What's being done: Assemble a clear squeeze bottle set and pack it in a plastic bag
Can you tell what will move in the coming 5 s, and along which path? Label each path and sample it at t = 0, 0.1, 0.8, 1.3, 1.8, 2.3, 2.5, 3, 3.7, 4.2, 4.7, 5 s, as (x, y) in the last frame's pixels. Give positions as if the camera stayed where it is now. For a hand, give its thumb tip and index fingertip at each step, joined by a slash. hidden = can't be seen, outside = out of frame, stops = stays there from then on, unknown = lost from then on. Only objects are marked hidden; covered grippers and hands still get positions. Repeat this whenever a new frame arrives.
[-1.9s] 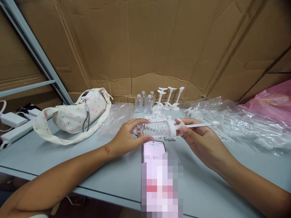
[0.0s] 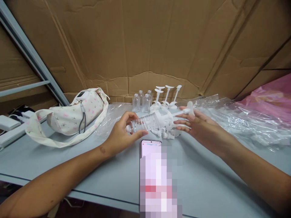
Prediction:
clear ribbed squeeze bottle: (145, 124) (149, 126) (163, 116) (158, 121) (173, 105) (172, 108) (162, 117) (157, 128) (131, 177) (130, 183) (161, 131) (178, 108)
white plunger with cap: (175, 115) (174, 122) (189, 118) (183, 121) (201, 113) (203, 113) (194, 120) (185, 124) (162, 163) (160, 164) (195, 126) (207, 109)
clear plastic bag: (113, 119) (113, 119) (113, 119) (114, 119) (102, 86) (62, 148) (85, 161) (89, 176) (90, 187) hidden (143, 132) (159, 101)
left hand: (147, 132)/(138, 122) (147, 134)/(139, 123) (128, 121)/(126, 121) (119, 134)/(120, 136) (71, 82)/(71, 81) (115, 98)/(117, 105) (127, 107)/(124, 111) (139, 117)/(136, 120) (158, 132)/(152, 134) (158, 134)/(154, 135) unknown
right hand: (187, 114)/(181, 109) (191, 111)/(181, 107) (186, 115)/(183, 118) (182, 118)/(178, 120) (197, 110)/(197, 111) (198, 112)/(196, 112) (192, 121)/(186, 119) (186, 122)/(179, 126) (164, 161)/(154, 162) (162, 165)/(153, 163) (196, 123)/(185, 123) (205, 103)/(201, 109)

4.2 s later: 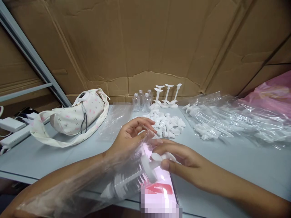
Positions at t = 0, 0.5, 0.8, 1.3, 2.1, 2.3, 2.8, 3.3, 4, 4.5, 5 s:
clear ribbed squeeze bottle: (128, 179) (158, 129) (176, 106) (160, 119) (160, 133) (151, 123) (160, 128) (199, 113) (189, 125) (187, 130) (189, 141)
white plunger with cap: (157, 162) (191, 124) (204, 107) (191, 117) (183, 128) (180, 115) (187, 118) (204, 90) (181, 102) (176, 107) (170, 120)
clear plastic bag: (95, 182) (140, 130) (155, 100) (168, 110) (174, 125) (166, 113) (183, 113) (194, 102) (181, 119) (177, 125) (183, 157)
handful of white nozzle tips: hidden hidden hidden hidden hidden hidden hidden hidden (150, 124) (146, 124) (129, 120)
right hand: (159, 162)/(151, 160) (193, 121)/(182, 120) (202, 100)/(198, 107) (191, 117)/(183, 117) (183, 126)/(176, 125) (201, 104)/(195, 106) (177, 127)/(170, 126) (205, 100)/(192, 104) (187, 110)/(181, 118) (182, 113)/(175, 119) unknown

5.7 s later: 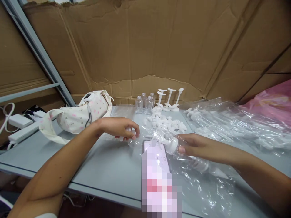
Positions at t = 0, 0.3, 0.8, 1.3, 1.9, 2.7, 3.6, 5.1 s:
clear ribbed squeeze bottle: (193, 159) (192, 151) (191, 150) (192, 155) (194, 162) (189, 157) (195, 174) hidden
white plunger with cap: (165, 141) (167, 133) (168, 131) (167, 138) (166, 148) (165, 139) (169, 151) hidden
clear plastic bag: (184, 162) (185, 155) (185, 155) (184, 159) (184, 165) (184, 163) (186, 173) hidden
handful of white nozzle tips: (124, 137) (123, 129) (124, 128) (133, 130) (140, 147) (176, 165) (179, 187) hidden
left hand: (135, 138)/(135, 139) (134, 128)/(134, 131) (142, 120)/(140, 123) (145, 125)/(147, 126) (147, 154)/(154, 156) (151, 131)/(150, 126) (159, 140)/(163, 137) (148, 128)/(151, 123)
right hand: (177, 152)/(180, 155) (177, 145)/(182, 148) (176, 141)/(181, 146) (176, 148)/(178, 151) (177, 157)/(176, 159) (175, 150)/(175, 152) (179, 162)/(163, 154) unknown

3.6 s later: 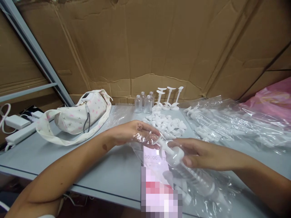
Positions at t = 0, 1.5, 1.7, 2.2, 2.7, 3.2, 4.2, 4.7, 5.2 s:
clear ribbed squeeze bottle: (196, 176) hidden (197, 139) (196, 139) (195, 145) (196, 155) (194, 146) (193, 146) (195, 152)
white plunger with cap: (169, 151) hidden (185, 118) (184, 118) (181, 123) (176, 132) (180, 123) (179, 124) (176, 130)
clear plastic bag: (186, 174) hidden (185, 132) (183, 132) (183, 141) (184, 152) (177, 136) (177, 136) (180, 147)
handful of white nozzle tips: (180, 189) hidden (183, 146) (182, 147) (192, 163) (198, 178) (188, 171) (188, 170) (193, 178)
white nozzle tip: hidden hidden hidden (154, 134) (148, 118) (144, 112) (174, 150) (174, 149) (175, 157)
white nozzle tip: hidden hidden hidden hidden hidden hidden hidden (153, 130) (152, 116)
left hand: (159, 141)/(163, 137) (147, 128)/(150, 123) (151, 136)/(155, 122) (152, 138)/(158, 136) (146, 123)/(150, 119) (143, 115)/(144, 110) (154, 134)/(166, 134) (149, 136)/(151, 137) (152, 117)/(150, 119)

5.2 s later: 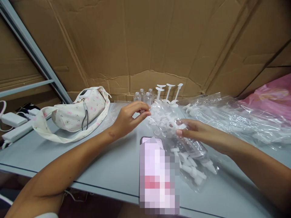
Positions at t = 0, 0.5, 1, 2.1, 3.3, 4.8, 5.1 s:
clear ribbed squeeze bottle: (193, 148) (194, 155) (194, 153) (174, 190) (175, 191) (195, 202) (195, 202)
white plunger with cap: (175, 127) (172, 134) (173, 132) (172, 151) (173, 153) (177, 170) (175, 170)
clear plastic bag: (178, 143) (181, 155) (180, 153) (162, 169) (162, 169) (169, 179) (169, 179)
handful of white nozzle tips: (191, 173) (197, 181) (197, 180) hidden hidden hidden hidden
white nozzle tip: (173, 153) (175, 163) (176, 163) hidden hidden hidden hidden
white nozzle tip: (151, 113) (146, 118) (171, 152) hidden hidden hidden hidden
left hand: (150, 113)/(149, 115) (144, 114)/(147, 119) (145, 107)/(142, 108) (158, 120)/(161, 126) (153, 119)/(150, 117) (160, 153)/(157, 151) (165, 152)/(160, 155)

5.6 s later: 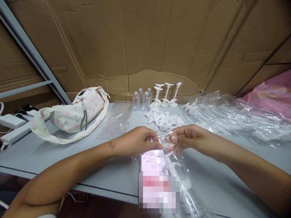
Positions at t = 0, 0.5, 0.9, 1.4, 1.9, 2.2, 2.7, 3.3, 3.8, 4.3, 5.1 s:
clear ribbed squeeze bottle: (192, 202) (192, 202) (192, 201) (191, 197) (189, 196) (191, 199) (189, 196) (191, 199) (195, 187) (196, 183) (185, 173)
white plunger with cap: (176, 168) (176, 170) (176, 168) (176, 164) (174, 165) (175, 166) (173, 165) (175, 167) (180, 155) (184, 152) (178, 140)
clear plastic bag: (168, 178) (168, 178) (168, 177) (169, 175) (167, 175) (169, 176) (167, 175) (169, 177) (180, 171) (181, 168) (175, 160)
handful of white nozzle tips: hidden hidden hidden hidden hidden hidden hidden hidden (185, 203) (191, 203) hidden
left hand: (164, 147)/(155, 150) (165, 149)/(160, 152) (165, 149)/(159, 151) (165, 150)/(156, 147) (164, 145)/(155, 147) (164, 142)/(152, 147) (162, 146)/(153, 149) (164, 145)/(156, 149) (159, 135)/(145, 141) (160, 132)/(148, 135) (160, 124)/(157, 137)
right hand: (168, 138)/(170, 148) (165, 144)/(172, 146) (166, 145)/(177, 147) (168, 145)/(174, 146) (168, 147)/(173, 147) (165, 145)/(169, 146) (164, 152)/(174, 154) (162, 144)/(171, 149) (170, 136)/(182, 140) (174, 124)/(184, 132) (184, 111)/(192, 120)

